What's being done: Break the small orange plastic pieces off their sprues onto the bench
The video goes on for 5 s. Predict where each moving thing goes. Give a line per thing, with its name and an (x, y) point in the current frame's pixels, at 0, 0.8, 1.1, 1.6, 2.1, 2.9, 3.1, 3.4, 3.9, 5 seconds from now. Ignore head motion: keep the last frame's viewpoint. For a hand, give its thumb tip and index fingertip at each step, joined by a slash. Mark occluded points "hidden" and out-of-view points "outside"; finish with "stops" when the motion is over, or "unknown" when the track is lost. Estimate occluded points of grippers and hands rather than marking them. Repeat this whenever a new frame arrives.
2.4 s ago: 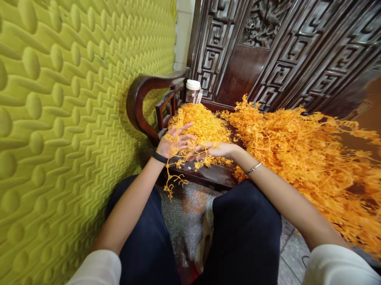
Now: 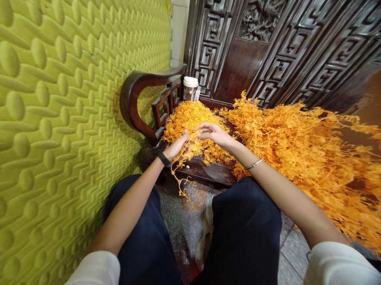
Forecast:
orange plastic branched sprue: (183, 166) (181, 163) (181, 163) (188, 170) (189, 172) (189, 167) (188, 167) (189, 163) (191, 169) (187, 169)
left hand: (187, 129)/(197, 146) (195, 146)/(195, 146) (194, 141)/(195, 141) (203, 151)/(202, 153) (204, 161)/(200, 161) (200, 152)/(200, 155) (200, 152)/(199, 156) (201, 152)/(201, 156) (198, 153)/(197, 151) (200, 154)/(199, 152)
right hand: (197, 136)/(196, 132) (194, 140)/(196, 139) (193, 135)/(197, 134) (223, 110)/(223, 111) (198, 139)/(194, 137) (195, 148)/(195, 145) (194, 143)/(198, 143) (200, 124)/(203, 128) (205, 128)/(207, 117) (199, 137)/(201, 132)

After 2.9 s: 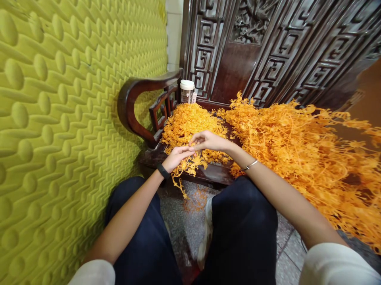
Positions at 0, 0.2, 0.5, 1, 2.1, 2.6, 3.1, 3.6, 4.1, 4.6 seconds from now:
orange plastic branched sprue: (186, 168) (185, 168) (186, 164) (188, 169) (184, 170) (187, 172) (184, 177) (185, 172) (182, 167) (184, 175)
left hand: (196, 152)/(196, 156) (196, 152)/(196, 157) (197, 152)/(198, 156) (194, 154)/(194, 152) (196, 154)/(196, 153) (199, 155)/(199, 154) (200, 166)/(200, 164) (196, 158)/(196, 157) (191, 149)/(191, 148) (194, 157)/(194, 157)
right hand: (191, 149)/(191, 146) (190, 145)/(194, 145) (195, 125)/(199, 129) (202, 129)/(203, 119) (195, 138)/(197, 133) (214, 116)/(211, 115) (195, 134)/(194, 131) (186, 145)/(193, 142) (183, 130)/(191, 132) (205, 111)/(207, 112)

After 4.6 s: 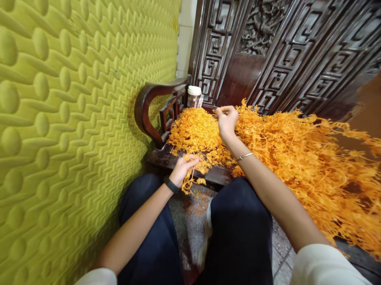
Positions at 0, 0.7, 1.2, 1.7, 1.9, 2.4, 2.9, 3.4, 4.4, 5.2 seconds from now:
orange plastic branched sprue: (192, 174) (193, 178) (190, 175) (189, 175) (190, 176) (202, 191) (193, 174) (190, 171) (191, 168) (186, 166)
left hand: (202, 157)/(201, 158) (208, 168)/(207, 169) (201, 162)/(200, 162) (200, 163)/(198, 163) (200, 162)/(198, 163) (214, 179)/(211, 181) (198, 160)/(195, 159) (197, 157)/(194, 157) (196, 152)/(192, 154) (187, 147)/(185, 149)
right hand: (213, 115)/(214, 116) (190, 160)/(187, 156) (188, 149)/(191, 149) (188, 163)/(188, 158) (187, 155)/(191, 154) (205, 123)/(209, 124) (204, 135)/(205, 138) (197, 156)/(195, 155) (197, 144)/(195, 145) (195, 141)/(187, 140)

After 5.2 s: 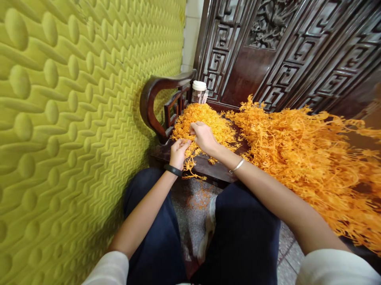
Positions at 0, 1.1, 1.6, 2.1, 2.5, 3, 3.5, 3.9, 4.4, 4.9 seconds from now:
orange plastic branched sprue: (189, 161) (181, 163) (187, 162) (190, 168) (190, 168) (193, 163) (191, 162) (188, 173) (191, 168) (190, 168)
left hand: (192, 142)/(189, 144) (183, 146)/(180, 147) (188, 148)/(185, 148) (194, 154)/(193, 154) (196, 153)/(196, 156) (196, 147)/(195, 150) (194, 145)/(191, 147) (190, 154)/(189, 158) (190, 152)/(191, 153) (196, 158)/(189, 155)
right hand: (199, 136)/(191, 135) (221, 123)/(220, 121) (191, 153)/(192, 153) (194, 145)/(197, 147) (196, 143)/(198, 145) (195, 135)/(196, 138) (194, 132)/(193, 135) (217, 115)/(216, 117) (219, 124)/(222, 116) (194, 153)/(199, 156)

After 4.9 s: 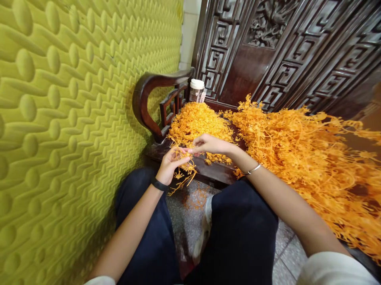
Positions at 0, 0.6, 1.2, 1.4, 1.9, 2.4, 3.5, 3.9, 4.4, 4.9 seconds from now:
orange plastic branched sprue: (184, 169) (180, 168) (179, 169) (178, 169) (181, 170) (181, 175) (177, 178) (185, 173) (190, 173) (188, 176)
left hand: (190, 158)/(184, 155) (188, 154)/(180, 154) (189, 158)/(185, 154) (188, 157)/(185, 154) (191, 160)/(188, 156) (195, 164)/(191, 170) (183, 160)/(182, 168) (182, 152)/(193, 167) (178, 150)/(197, 157) (192, 162)/(191, 167)
right hand: (188, 154)/(194, 157) (187, 154)/(187, 150) (189, 156)/(185, 148) (187, 159)/(185, 150) (187, 156)/(186, 153) (193, 161)/(193, 164) (227, 113)/(229, 113) (214, 124)/(220, 111) (195, 149)/(194, 148) (191, 155)/(191, 156)

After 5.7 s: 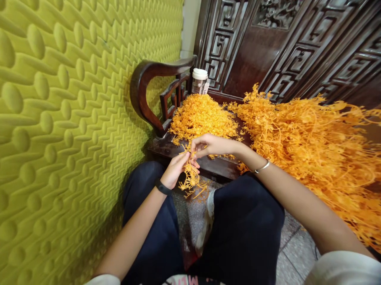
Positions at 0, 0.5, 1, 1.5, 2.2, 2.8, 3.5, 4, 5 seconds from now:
orange plastic branched sprue: (190, 173) (180, 180) (188, 171) (195, 173) (180, 173) (179, 173) (180, 175) (191, 190) (186, 171)
left hand: (193, 153)/(197, 161) (188, 154)/(193, 149) (184, 152)/(190, 148) (179, 148)/(187, 144) (183, 151)/(186, 157) (187, 155)/(188, 154) (185, 158)/(191, 149) (207, 178)/(209, 161) (174, 150)/(175, 140)
right hand: (194, 157)/(194, 157) (207, 123)/(209, 123) (219, 122)/(222, 105) (188, 165)/(185, 158) (187, 148)/(190, 147) (185, 153)/(192, 151) (189, 148)/(193, 146) (192, 132)/(194, 131) (187, 170)/(198, 169)

